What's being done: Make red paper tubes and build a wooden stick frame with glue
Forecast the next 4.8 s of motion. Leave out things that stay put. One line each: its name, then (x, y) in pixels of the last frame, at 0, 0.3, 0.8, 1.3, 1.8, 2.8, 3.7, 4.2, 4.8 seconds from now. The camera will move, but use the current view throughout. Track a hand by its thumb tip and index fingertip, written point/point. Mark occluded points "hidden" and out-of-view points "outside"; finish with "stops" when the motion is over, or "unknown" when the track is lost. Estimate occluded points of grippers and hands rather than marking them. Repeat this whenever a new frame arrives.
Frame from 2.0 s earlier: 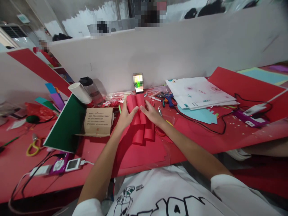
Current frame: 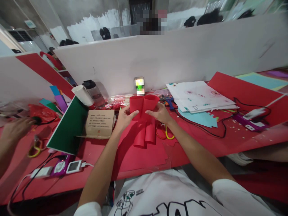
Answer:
joined pair of red paper tubes: (143, 107) (142, 109) (135, 114) (138, 112) (141, 110) (137, 107) (140, 110) (139, 111) (141, 114)
left hand: (139, 110)/(138, 107) (141, 113)/(137, 103) (134, 107)/(127, 102) (134, 106)/(132, 104) (136, 107)/(137, 103) (143, 115)/(130, 98) (142, 115)/(138, 102) (139, 117)/(140, 108) (139, 114)/(136, 104)
right hand: (145, 112)/(145, 107) (144, 109)/(144, 104) (140, 110)/(138, 109) (143, 107)/(144, 104) (147, 104)/(147, 104) (140, 111)/(140, 103) (139, 117)/(138, 106) (142, 112)/(140, 106) (146, 105)/(146, 100)

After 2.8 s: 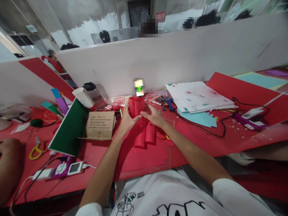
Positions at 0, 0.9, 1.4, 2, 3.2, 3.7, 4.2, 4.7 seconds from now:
joined pair of red paper tubes: (137, 109) (140, 111) (139, 112) (140, 115) (134, 115) (133, 112) stops
blue hot glue gun: (168, 101) (168, 101) (168, 101) (168, 101) (167, 101) (171, 87) (152, 100) (160, 94)
left hand: (143, 116)/(130, 99) (142, 116)/(138, 104) (139, 118)/(140, 109) (139, 115)/(136, 105) (133, 107)/(138, 109) (126, 103)/(136, 106) unknown
right hand: (140, 112)/(139, 105) (138, 118)/(138, 107) (142, 113)/(139, 107) (146, 106)/(146, 101) (166, 105)/(172, 101) (171, 93)/(175, 91) (150, 108)/(149, 106) (155, 103)/(155, 106)

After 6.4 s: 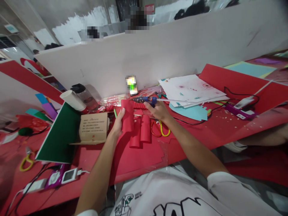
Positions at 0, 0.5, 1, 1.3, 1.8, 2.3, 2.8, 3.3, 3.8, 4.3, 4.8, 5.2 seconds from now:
blue hot glue gun: (148, 101) (146, 103) (143, 106) (145, 105) (144, 105) (143, 107) (142, 110) (142, 110) (142, 108) (146, 101) (150, 102) (157, 93)
right hand: (144, 103)/(146, 107) (142, 104)/(145, 109) (141, 108)/(148, 113) (142, 107)/(147, 111) (142, 108)/(147, 113) (141, 110)/(146, 115) (140, 113)/(146, 116) (140, 114)/(146, 117) (140, 111)/(145, 115) (143, 103)/(148, 109) (153, 105)/(148, 112) (154, 101)/(155, 100)

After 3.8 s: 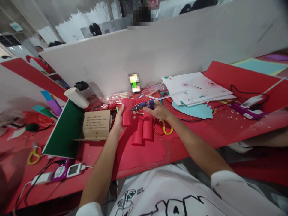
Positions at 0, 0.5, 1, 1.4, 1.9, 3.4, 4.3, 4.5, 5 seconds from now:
joined pair of red paper tubes: (128, 112) (130, 114) (128, 112) (126, 112) (126, 112) (125, 111) (133, 113) (131, 112) (128, 106)
red paper tube: (138, 130) (138, 130) (138, 130) (138, 130) (138, 130) (155, 109) (147, 112) (146, 112) (143, 110)
blue hot glue gun: (145, 106) (149, 99) (153, 100) (160, 90) (166, 96) stops
left hand: (124, 103)/(133, 105) (128, 106)/(136, 109) (125, 105)/(134, 107) (123, 104)/(130, 106) (121, 103)/(131, 106) (123, 103)/(129, 105) (135, 110)/(133, 104) (135, 109)/(130, 100) (138, 116)/(126, 101)
right hand: (143, 109)/(148, 113) (146, 101)/(150, 107) (156, 103)/(150, 110) (157, 99)/(158, 98) (166, 102)/(171, 99) (149, 93)/(149, 97) (147, 95)/(147, 97) (147, 97)/(147, 94) (146, 103)/(147, 93)

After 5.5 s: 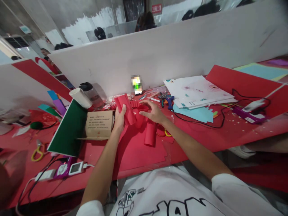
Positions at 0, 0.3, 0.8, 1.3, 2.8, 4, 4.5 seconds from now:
joined pair of red paper tubes: (126, 109) (123, 109) (124, 109) (129, 111) (135, 111) (133, 105) (134, 111)
red paper tube: (141, 117) (139, 117) (141, 113) (143, 111) (145, 110) (144, 105) (147, 109)
left hand: (125, 105)/(125, 104) (123, 104)/(123, 103) (124, 104)/(123, 103) (132, 110)/(128, 104) (136, 109)/(130, 104) (140, 115)/(134, 104) (140, 117)/(134, 107)
right hand: (139, 113)/(139, 104) (138, 115)/(138, 110) (140, 110)/(141, 104) (141, 111)/(141, 101) (142, 105)/(143, 99) (138, 113)/(138, 103) (141, 118)/(141, 104)

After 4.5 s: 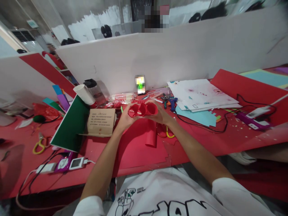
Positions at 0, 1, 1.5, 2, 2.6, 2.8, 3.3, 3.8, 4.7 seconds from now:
red paper tube: (151, 109) (150, 112) (150, 109) (146, 108) (145, 109) (144, 110) stops
left hand: (143, 117)/(138, 106) (143, 117)/(138, 107) (141, 113)/(133, 107) (135, 105)/(133, 102) (141, 109)/(131, 99) (141, 109)/(132, 99) (138, 109)/(133, 102) (138, 109)/(137, 103) (140, 109)/(135, 104)
right hand: (144, 117)/(144, 104) (142, 118)/(140, 107) (141, 117)/(144, 103) (145, 104)/(147, 96) (142, 106)/(148, 93) (141, 107)/(146, 93) (139, 110)/(143, 95) (139, 109)/(142, 96) (139, 110)/(142, 99)

